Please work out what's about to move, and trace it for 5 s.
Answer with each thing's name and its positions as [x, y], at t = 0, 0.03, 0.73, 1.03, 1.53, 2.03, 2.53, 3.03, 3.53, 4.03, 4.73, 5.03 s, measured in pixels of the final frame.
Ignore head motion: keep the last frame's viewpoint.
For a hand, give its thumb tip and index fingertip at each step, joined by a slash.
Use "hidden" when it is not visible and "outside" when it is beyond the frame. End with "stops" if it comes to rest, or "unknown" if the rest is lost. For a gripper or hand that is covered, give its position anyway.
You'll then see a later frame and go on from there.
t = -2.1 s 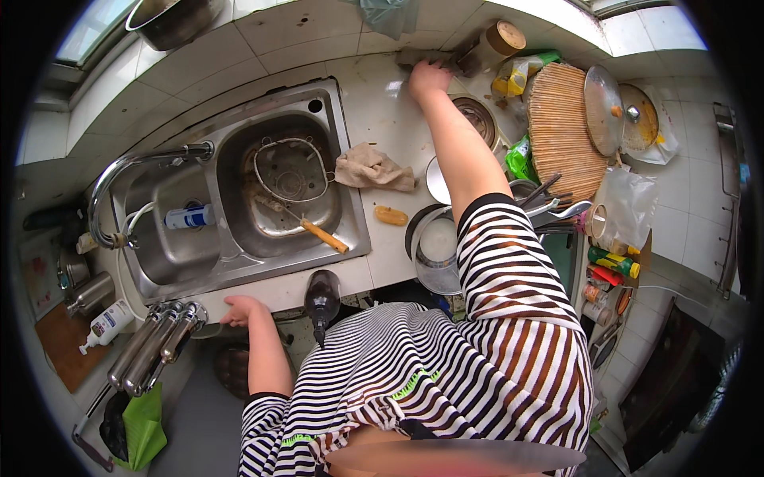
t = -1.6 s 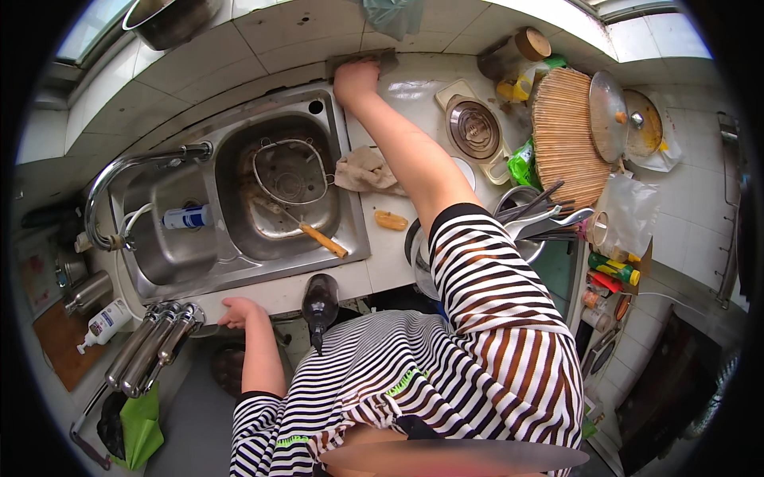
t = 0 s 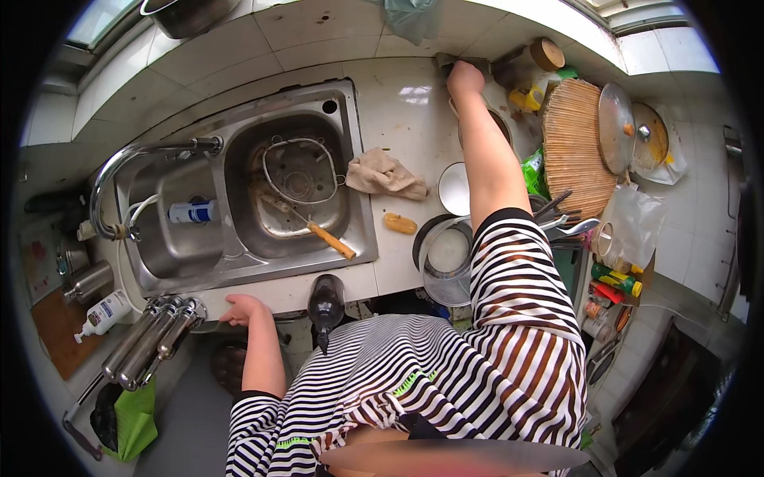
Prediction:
grey cleaning cloth: [461, 64] [460, 64] [404, 97] [400, 105] [411, 97] [371, 72] [414, 64] [262, 110] [185, 218] [189, 201] [185, 190] [184, 199]
left hand: [227, 298]/[221, 322] [227, 297]/[222, 321] [225, 296]/[219, 321] [226, 298]/[220, 322] [226, 297]/[220, 322] [223, 296]/[217, 319] [227, 298]/[221, 322] [247, 298]/[227, 310] [186, 222]/[186, 218] [169, 202]/[177, 197] [168, 188]/[172, 189] [161, 198]/[172, 195]
right hand: [441, 70]/[440, 73] [446, 71]/[446, 74] [404, 104]/[403, 97] [399, 112]/[400, 102] [409, 107]/[410, 101] [371, 80]/[369, 71] [396, 65]/[395, 68] [268, 104]/[262, 98] [193, 165]/[188, 152] [191, 148]/[192, 141] [183, 207]/[173, 194] [189, 169]/[188, 146]

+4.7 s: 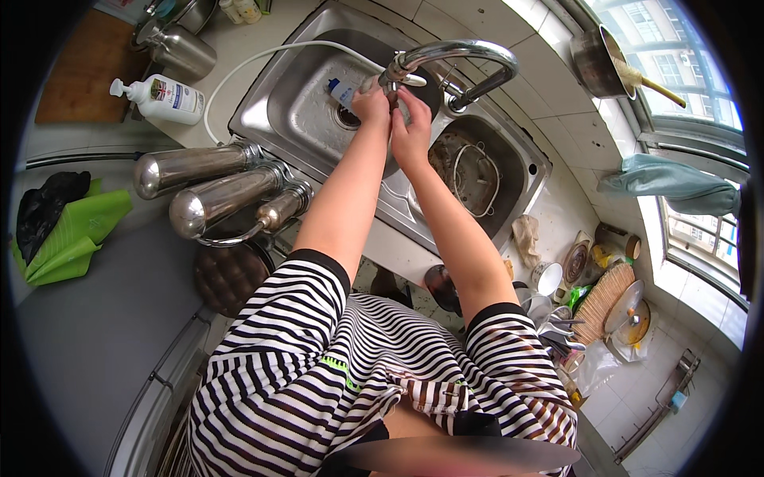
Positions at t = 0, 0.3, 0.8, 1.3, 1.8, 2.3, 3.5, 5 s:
grey cleaning cloth: [384, 95] [375, 99] [373, 101] [440, 129] [511, 168] [526, 205] [555, 172] [548, 173]
left hand: [376, 77]/[370, 78] [360, 74]/[365, 83] [368, 87]/[364, 88] [361, 97]/[370, 101] [371, 131]/[361, 124] [392, 160]/[379, 145] [393, 159]/[376, 144] [398, 157]/[381, 143]
right hand: [395, 112]/[399, 94] [432, 97]/[447, 82] [450, 78]/[450, 71] [364, 144]/[374, 101] [509, 178]/[520, 153] [522, 224]/[528, 199] [547, 178]/[558, 167] [547, 190]/[551, 174]

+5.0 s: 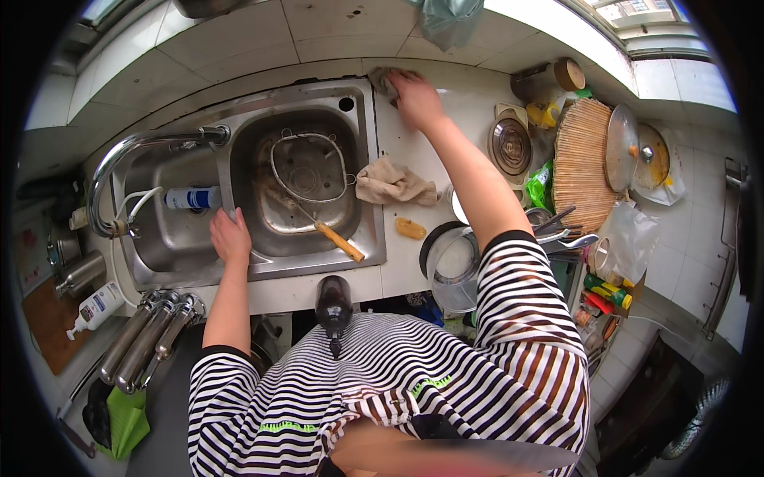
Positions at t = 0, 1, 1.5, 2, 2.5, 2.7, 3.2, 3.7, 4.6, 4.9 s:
grey cleaning cloth: [386, 81] [422, 71] [450, 81] [370, 111] [193, 213] [183, 201] [193, 183] [201, 193] stops
left hand: [239, 211]/[222, 211] [238, 211]/[222, 211] [241, 210]/[225, 211] [246, 202]/[222, 198] [186, 204]/[182, 202] [173, 188]/[178, 189] [158, 179]/[179, 170] [175, 185]/[188, 182] [223, 216]/[217, 206] [222, 218]/[210, 204]
right hand: [402, 98]/[389, 79] [433, 80]/[428, 64] [432, 86]/[458, 74] [371, 122]/[367, 104] [196, 164]/[189, 149] [181, 115]/[183, 107] [195, 145]/[197, 135] [179, 108]/[199, 93] [194, 258]/[190, 261] [161, 351]/[147, 347]

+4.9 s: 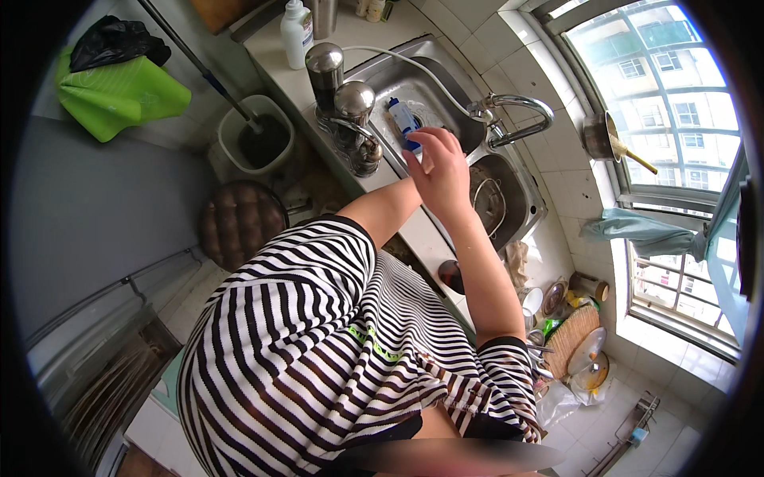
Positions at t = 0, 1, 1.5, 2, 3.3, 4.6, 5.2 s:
steel three-cylinder water purifier: [350, 114] [353, 120] [345, 126] [349, 90] [651, 206] [622, 184] [622, 184]
left hand: [453, 168]/[455, 153] [335, 123]/[329, 105] [334, 123]/[327, 110] [335, 97]/[332, 70] [635, 195]/[628, 169] [608, 177]/[602, 162] [614, 174]/[609, 157]
right hand: [408, 155]/[414, 139] [385, 169]/[362, 153] [346, 176]/[372, 154] [375, 144]/[392, 127] [634, 234]/[634, 233] [615, 203]/[618, 202] [617, 200]/[620, 205]

